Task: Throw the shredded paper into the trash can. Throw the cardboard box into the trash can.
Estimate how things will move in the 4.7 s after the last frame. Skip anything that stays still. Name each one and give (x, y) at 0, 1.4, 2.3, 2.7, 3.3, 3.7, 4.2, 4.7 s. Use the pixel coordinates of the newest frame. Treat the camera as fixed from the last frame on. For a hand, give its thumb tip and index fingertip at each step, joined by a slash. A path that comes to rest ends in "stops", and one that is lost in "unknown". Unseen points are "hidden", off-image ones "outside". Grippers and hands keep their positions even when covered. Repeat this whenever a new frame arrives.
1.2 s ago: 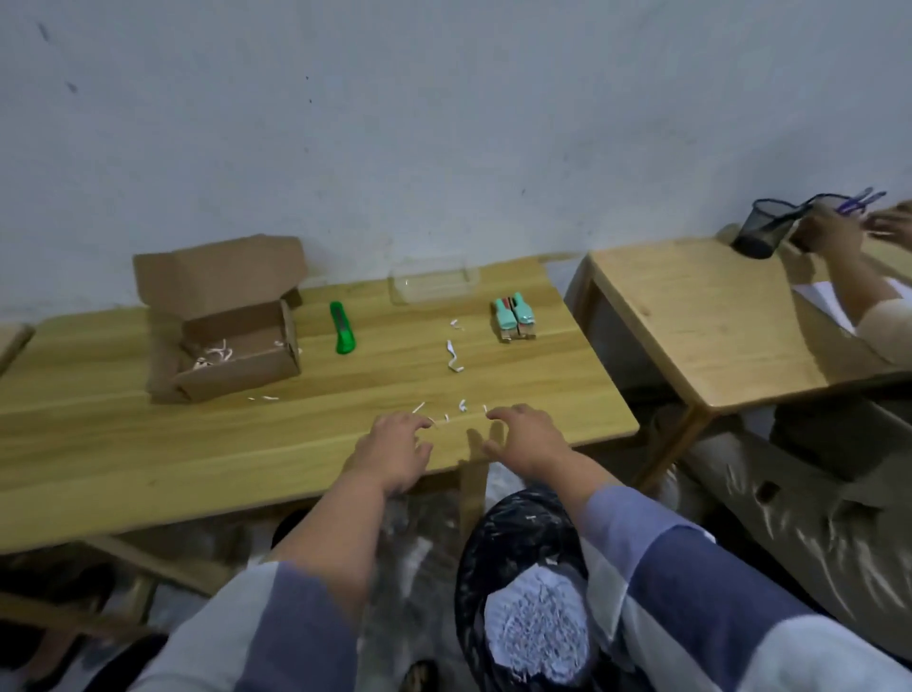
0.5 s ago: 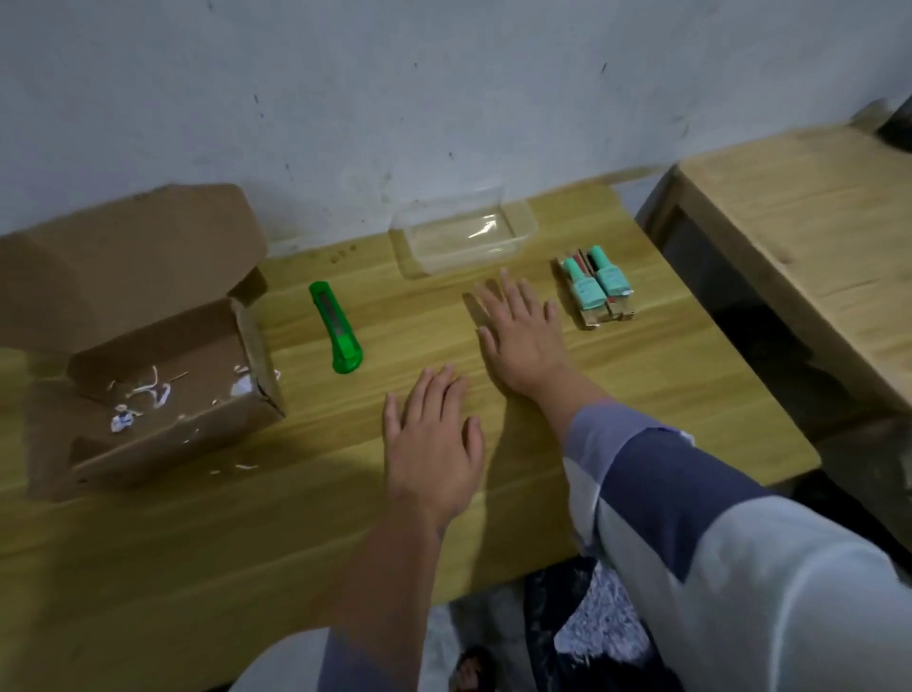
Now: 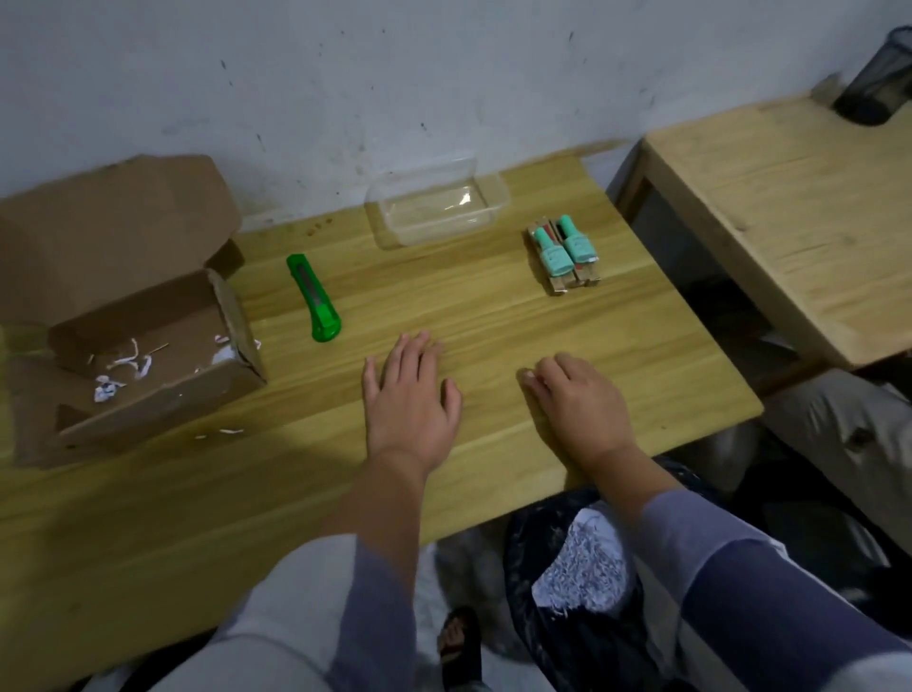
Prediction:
brown cardboard box: (125, 317) (125, 317) (125, 317) (116, 322) (125, 323) (142, 362) (522, 431) (911, 581)
left hand: (448, 378)/(437, 342) (507, 401)/(491, 355) (46, 438)/(68, 401) (59, 398)/(12, 358) (112, 416)/(119, 403) (138, 473)/(152, 487) (518, 613)/(378, 482) outside/(758, 547)
right hand: (532, 380)/(546, 385) (707, 528)/(696, 532) (243, 354)/(255, 347) (165, 377)/(207, 306) (222, 448)/(227, 395) (251, 465)/(263, 431) (583, 588)/(667, 465) outside

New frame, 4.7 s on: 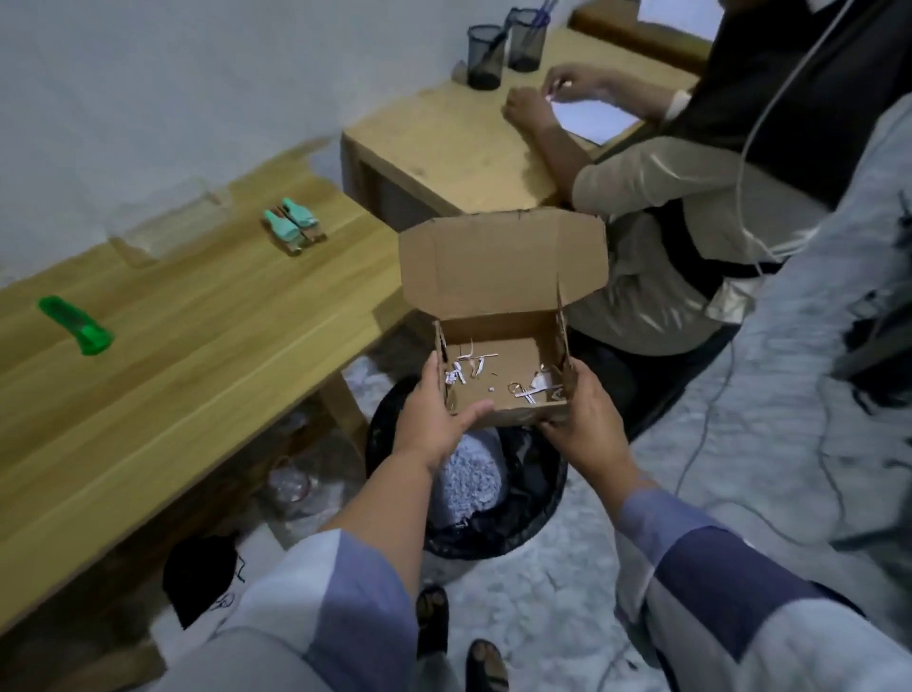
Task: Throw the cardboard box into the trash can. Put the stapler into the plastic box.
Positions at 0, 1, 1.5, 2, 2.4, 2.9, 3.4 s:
brown cardboard box: (502, 322) (462, 467) (460, 475) (460, 475) hidden hidden hidden
mint green stapler pack: (292, 225) (292, 225) (292, 225) (292, 225) (283, 223) (277, 196) (161, 215)
left hand: (496, 400)/(438, 348) (462, 482)/(451, 469) (465, 386)/(461, 377) (265, 273)/(260, 267) (170, 233)/(107, 228) (169, 228)/(92, 226) (174, 230)/(106, 230)
right hand: (539, 426)/(567, 363) (509, 478)/(505, 478) (510, 386)/(500, 382) (348, 253)/(342, 248) (266, 232)/(298, 209) (251, 208)/(287, 182) (160, 214)/(138, 191)

